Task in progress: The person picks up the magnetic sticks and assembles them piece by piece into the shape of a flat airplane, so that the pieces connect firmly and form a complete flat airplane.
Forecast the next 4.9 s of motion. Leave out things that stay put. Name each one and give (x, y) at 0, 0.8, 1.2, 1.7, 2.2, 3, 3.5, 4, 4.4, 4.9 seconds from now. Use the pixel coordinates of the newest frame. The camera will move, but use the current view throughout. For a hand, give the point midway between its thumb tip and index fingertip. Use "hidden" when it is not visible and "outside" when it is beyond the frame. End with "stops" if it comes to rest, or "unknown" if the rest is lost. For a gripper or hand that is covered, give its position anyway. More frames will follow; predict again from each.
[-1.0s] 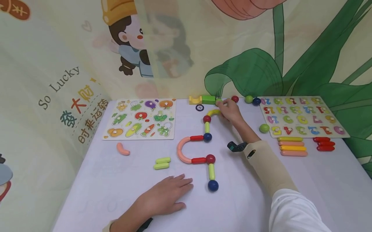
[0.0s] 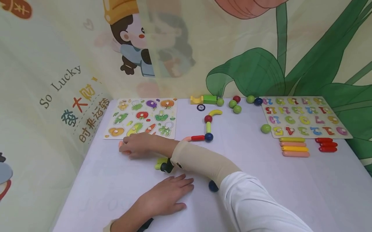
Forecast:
pink curved magnetic stick: (121, 147) (174, 149) (232, 175) (229, 187) (227, 189) (230, 189) stops
blue magnetic ball: (258, 101) (258, 101) (258, 101) (258, 101) (258, 101) hidden hidden (248, 123) (238, 116) (226, 109)
right hand: (125, 156) (176, 152) (230, 177) (226, 190) (222, 193) (238, 98) (253, 98) (244, 119) (219, 114) (219, 111)

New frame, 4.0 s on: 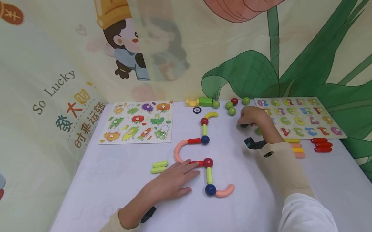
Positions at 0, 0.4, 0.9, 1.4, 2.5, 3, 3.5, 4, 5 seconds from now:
blue magnetic ball: (244, 124) (234, 118) (222, 111) (222, 113) (223, 118) stops
red magnetic ball: (234, 102) (234, 102) (234, 102) (234, 102) (241, 110) (229, 166) (235, 178) (239, 176) (238, 180)
right hand: (239, 121) (214, 116) (214, 113) (214, 114) (231, 115) (228, 188) (229, 190) (231, 186) (229, 189)

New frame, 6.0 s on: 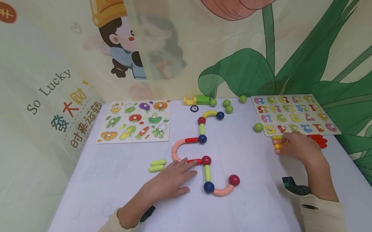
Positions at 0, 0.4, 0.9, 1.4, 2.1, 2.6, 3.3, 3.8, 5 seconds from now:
red magnetic ball: (234, 180) (234, 180) (234, 180) (235, 189) stops
long pink magnetic stick: (279, 151) (271, 153) (234, 163) (232, 170) stops
long orange-yellow magnetic stick: (278, 146) (278, 146) (278, 146) (278, 146) (280, 146) (272, 161) (221, 127) stops
green magnetic ball: (258, 128) (258, 128) (258, 128) (258, 128) (258, 128) (258, 128) (258, 128) hidden (228, 153)
right hand: (276, 148) (266, 157) (230, 156) (227, 163) (280, 148) (264, 157) (221, 124) (250, 123) (223, 151)

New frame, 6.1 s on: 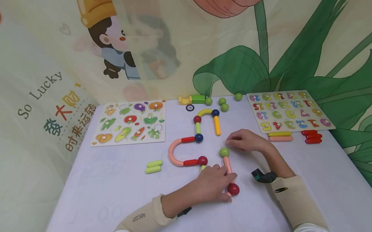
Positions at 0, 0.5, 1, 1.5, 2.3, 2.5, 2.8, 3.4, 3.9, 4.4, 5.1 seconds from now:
red magnetic ball: (233, 189) (233, 189) (233, 189) (233, 189) (233, 189) (233, 189) (233, 189) (233, 189) (233, 189) (233, 189) (232, 199)
long pink magnetic stick: (228, 168) (228, 168) (228, 168) (228, 168) (228, 168) (228, 168) (228, 168) (228, 168) (228, 168) (228, 168) (229, 178)
green magnetic ball: (224, 108) (224, 108) (224, 108) (223, 118) (221, 137) stops
short light green magnetic stick: (153, 169) (153, 169) (153, 169) (153, 169) (153, 169) (153, 169) (154, 170) (193, 162) (215, 156) stops
left hand: (233, 191) (232, 188) (232, 188) (232, 188) (228, 187) (196, 176) (156, 172) (194, 163) (215, 158) (212, 164) (206, 163)
right hand: (227, 144) (261, 130) (223, 109) (219, 137) (222, 136) (224, 144) (221, 151) (221, 154) (222, 156) (223, 157) (223, 161)

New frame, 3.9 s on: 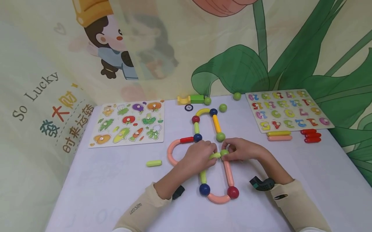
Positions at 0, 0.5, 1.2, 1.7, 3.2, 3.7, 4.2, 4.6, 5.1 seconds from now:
red magnetic ball: (233, 192) (233, 192) (232, 200) stops
short light green magnetic stick: (154, 163) (154, 163) (154, 163) (154, 163) (200, 138) (209, 139) (205, 138) stops
left hand: (215, 158) (211, 164) (206, 164) (205, 163) (197, 142) (205, 140) (197, 140) (189, 145) (176, 156)
right hand: (221, 156) (223, 157) (222, 161) (222, 161) (218, 139) (216, 140) (216, 137) (219, 144) (220, 160)

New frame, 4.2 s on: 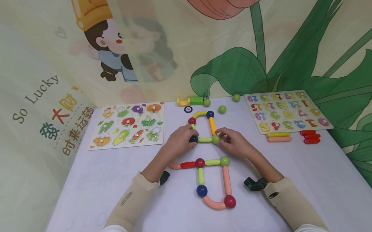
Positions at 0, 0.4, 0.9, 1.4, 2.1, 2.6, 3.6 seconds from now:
yellow curved magnetic stick: (199, 113) (199, 113) (199, 113) (199, 113) (192, 117) (183, 114) (183, 114)
pink curved magnetic stick: (214, 205) (214, 205) (213, 205) (210, 205) (195, 206) stops
blue magnetic ball: (210, 115) (210, 115) (210, 115) (210, 115) (202, 119) (193, 115) (193, 115)
red magnetic ball: (230, 202) (230, 202) (230, 201) (226, 201) (211, 202) stops
long pink magnetic stick: (227, 180) (227, 180) (226, 180) (223, 180) (208, 181) stops
long orange-yellow magnetic stick: (213, 126) (213, 126) (213, 126) (212, 127) (203, 131) (197, 126) (197, 126)
green magnetic ball: (224, 161) (224, 161) (222, 160) (219, 160) (206, 161) stops
green magnetic ball: (216, 139) (216, 139) (216, 139) (214, 140) (203, 146) (200, 139) (200, 139)
short light green magnetic stick: (213, 162) (213, 162) (211, 162) (208, 162) (195, 164) stops
short light green magnetic stick: (205, 139) (205, 139) (205, 139) (203, 140) (193, 145) (190, 139) (190, 139)
magnetic stick and ball assembly: (199, 159) (199, 159) (198, 159) (195, 159) (182, 161) stops
left hand: (196, 142) (188, 147) (175, 158) (170, 157) (159, 158) (158, 158) (182, 152)
right hand: (215, 138) (218, 145) (219, 161) (216, 162) (202, 162) (200, 156) unknown

